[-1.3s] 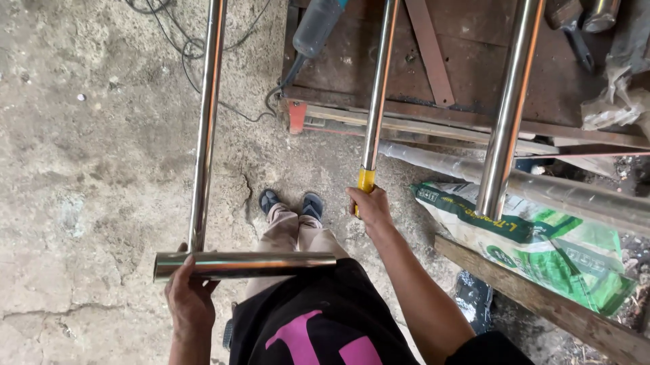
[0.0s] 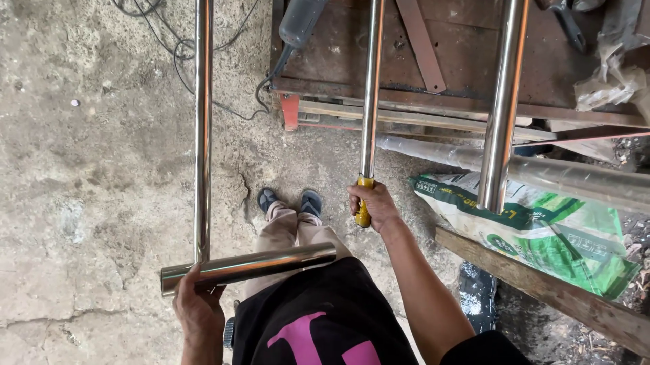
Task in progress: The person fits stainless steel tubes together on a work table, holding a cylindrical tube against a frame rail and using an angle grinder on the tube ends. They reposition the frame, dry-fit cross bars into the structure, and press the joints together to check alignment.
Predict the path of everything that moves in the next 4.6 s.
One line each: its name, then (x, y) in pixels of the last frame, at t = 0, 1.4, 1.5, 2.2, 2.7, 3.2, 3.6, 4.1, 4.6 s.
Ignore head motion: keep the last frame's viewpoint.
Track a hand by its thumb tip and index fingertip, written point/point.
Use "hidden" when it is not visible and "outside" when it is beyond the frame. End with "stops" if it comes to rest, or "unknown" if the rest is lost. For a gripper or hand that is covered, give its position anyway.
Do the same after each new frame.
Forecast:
short wide stainless steel tube: (249, 268) (268, 274) (270, 280) (270, 280) (272, 282) (269, 283) (265, 279) (228, 263) (469, 42)
left hand: (194, 271)/(202, 271) (203, 279)/(216, 277) (205, 281)/(218, 280) (207, 279)/(220, 276) (211, 281)/(224, 280) (212, 282)/(223, 282) (207, 275)/(217, 274) (191, 264)/(176, 218) (484, 130)/(487, 110)
right hand: (349, 191)/(352, 190) (355, 195)/(360, 195) (354, 196)/(359, 197) (355, 204)/(358, 202) (353, 207)/(362, 205) (357, 203)/(361, 201) (354, 199)/(359, 198) (349, 198)/(353, 199) (357, 192)/(359, 198)

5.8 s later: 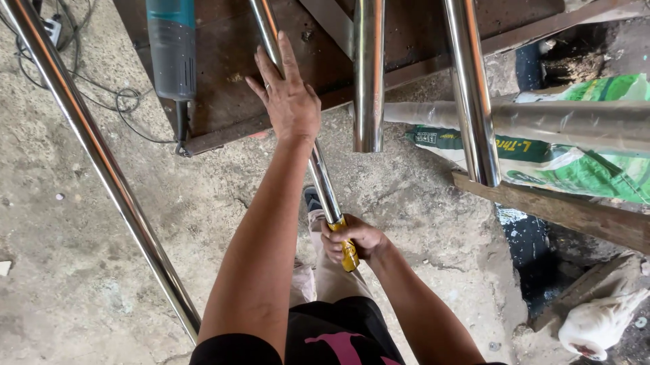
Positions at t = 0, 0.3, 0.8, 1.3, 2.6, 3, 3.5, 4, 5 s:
yellow tube sleeve: (344, 245) (344, 248) (339, 237) (355, 279) (284, 323) (239, 349) (234, 352) outside (222, 363)
left hand: (294, 89)/(281, 37) (296, 89)/(279, 37) (292, 90)/(278, 37) (293, 89)/(280, 38) outside outside outside outside (199, 305)/(198, 291)
right hand: (334, 240)/(335, 238) (319, 235)/(319, 230) (329, 232)/(332, 236) (330, 274)/(336, 272) (266, 319)/(275, 313) (222, 360)/(228, 341) (212, 355)/(220, 340) outside (197, 347)/(212, 357)

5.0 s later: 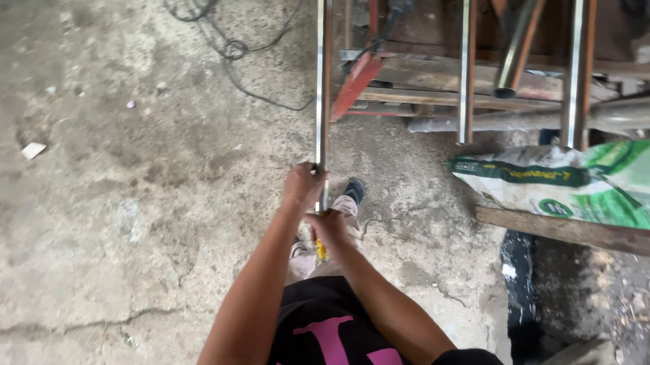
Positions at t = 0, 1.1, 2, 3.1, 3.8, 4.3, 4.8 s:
yellow tube sleeve: (321, 239) (323, 237) (324, 238) (320, 235) (321, 225) (322, 219) (321, 236)
left hand: (329, 174)/(318, 171) (327, 219)/(315, 217) (341, 221)/(330, 219) (341, 225)/(330, 222) (335, 215)/(325, 214) stops
right hand: (304, 218)/(313, 232) (320, 188)/(324, 194) (303, 151)/(314, 156) stops

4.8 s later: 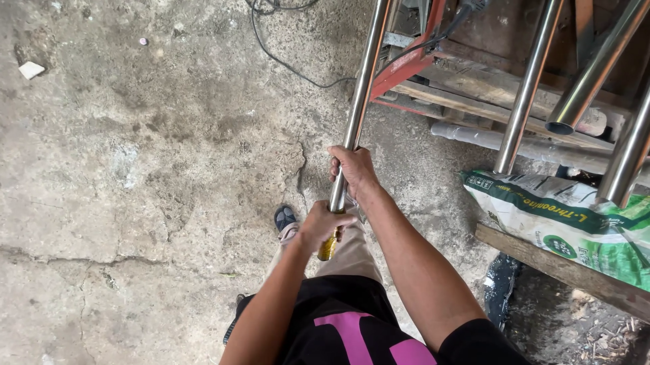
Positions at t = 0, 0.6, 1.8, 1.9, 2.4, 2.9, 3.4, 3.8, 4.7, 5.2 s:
short wide stainless steel tube: (601, 61) (601, 61) (601, 61) (601, 61) (601, 61) (601, 61) (625, 39) (631, 63) (426, 178) (440, 169)
yellow tube sleeve: (329, 240) (331, 233) (342, 189) (343, 191) (344, 177) (344, 165) (353, 151) (342, 136) (359, 86) (359, 86)
left hand: (350, 221)/(343, 220) (349, 226)/(341, 229) (364, 174)/(356, 176) (366, 175)/(357, 177) (363, 152)/(351, 159) (363, 157)/(342, 153) (353, 138)/(348, 147) (360, 131)/(334, 143) (366, 160)/(352, 149) (353, 162)/(342, 159)
right hand: (330, 150)/(337, 157) (331, 149)/(337, 157) (332, 135)/(350, 144) (343, 120)/(354, 131) (377, 135)/(367, 145) (430, 216)/(429, 220) (558, 92)/(582, 100) (563, 123)/(578, 128) (473, 224)/(465, 200) (506, 196)/(493, 183)

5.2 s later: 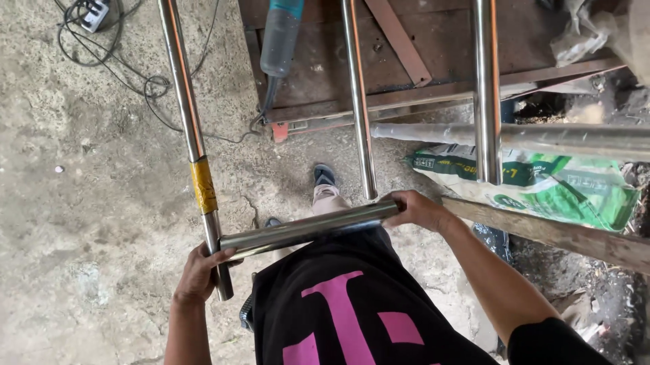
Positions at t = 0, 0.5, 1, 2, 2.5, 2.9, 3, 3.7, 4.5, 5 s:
short wide stainless steel tube: (310, 229) (308, 220) (307, 215) (307, 218) (308, 218) (307, 205) (306, 206) (277, 219) stops
metal try square: (394, 35) (394, 35) (394, 35) (380, 2) outside (386, 33) (388, 38) (381, 40) stops
left hand: (231, 253)/(232, 244) (230, 239)/(231, 231) (231, 236)/(229, 233) (233, 238)/(231, 235) (236, 238)/(235, 236) (236, 231)/(232, 229) (235, 231)/(230, 230) (228, 232)/(219, 241) stops
right hand: (385, 224)/(379, 208) (384, 216)/(380, 190) (388, 195)/(380, 189) (403, 55)/(424, 48) (398, 32)/(416, 42) (411, 20)/outside (417, 18)/outside (190, 186)/(210, 182) (196, 197)/(203, 188) (201, 205)/(204, 197)

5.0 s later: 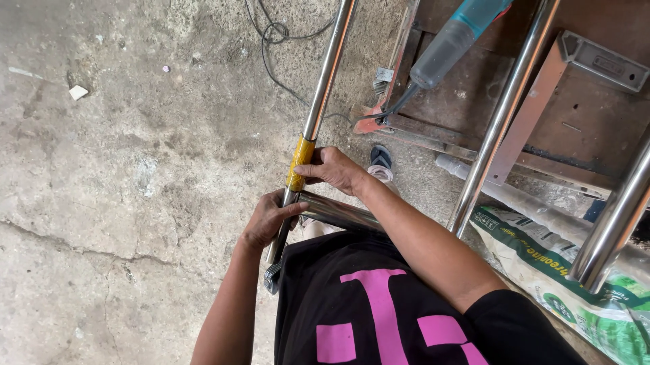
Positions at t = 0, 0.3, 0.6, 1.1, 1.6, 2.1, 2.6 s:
short wide stainless steel tube: (366, 222) (366, 221) (380, 225) (382, 226) (384, 224) (383, 230) (382, 221)
left hand: (309, 204)/(296, 208) (310, 205)/(296, 209) (309, 205)/(303, 206) (309, 207)/(306, 206) (313, 205)/(303, 210) (310, 202)/(302, 203) (397, 241)/(388, 228)
right hand: (294, 170)/(295, 162) (296, 169)/(302, 161) (507, 98)/(507, 92) (599, 109)/(618, 54) (467, 222)/(457, 229) (444, 226)/(455, 237) (448, 229)/(455, 236)

